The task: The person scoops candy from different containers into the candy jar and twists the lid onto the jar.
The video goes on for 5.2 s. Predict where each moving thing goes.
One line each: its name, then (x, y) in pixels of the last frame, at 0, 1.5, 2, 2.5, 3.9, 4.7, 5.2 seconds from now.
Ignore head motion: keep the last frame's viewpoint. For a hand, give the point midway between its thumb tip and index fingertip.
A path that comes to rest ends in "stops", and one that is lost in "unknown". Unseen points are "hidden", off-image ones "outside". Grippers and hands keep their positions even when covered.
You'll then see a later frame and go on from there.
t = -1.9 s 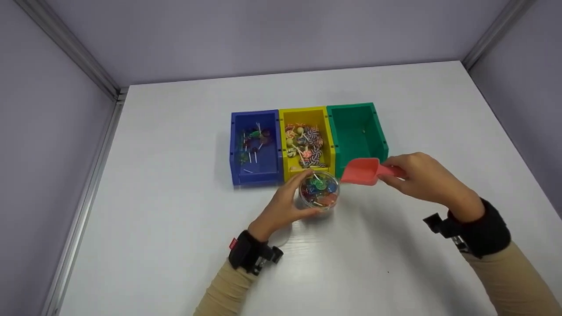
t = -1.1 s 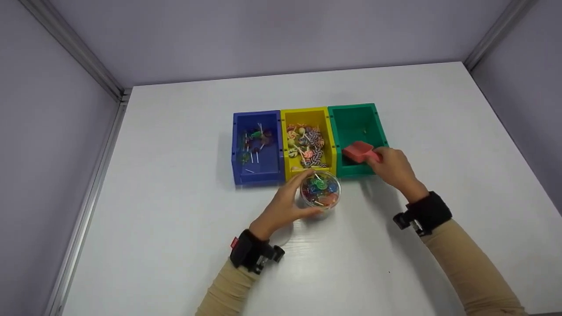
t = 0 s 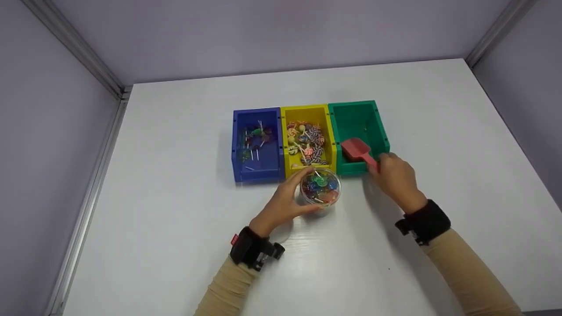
translucent round jar lid: (278, 227) (278, 227) (278, 227) (278, 224) (277, 205) (304, 187) (320, 186)
right hand: (375, 166) (322, 187) stops

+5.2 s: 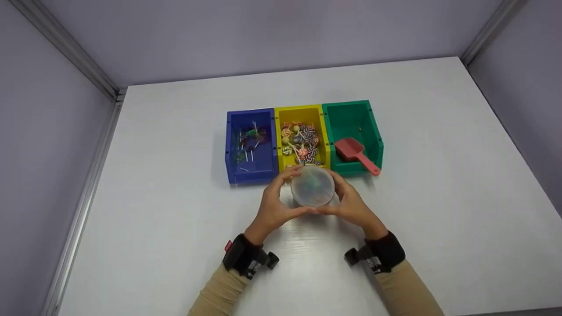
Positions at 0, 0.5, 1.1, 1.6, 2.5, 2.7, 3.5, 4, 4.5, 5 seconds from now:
left hand: (309, 189) (311, 188) (310, 190) (320, 188) (323, 188) (325, 187) (324, 186) (334, 188) (322, 180) (321, 184)

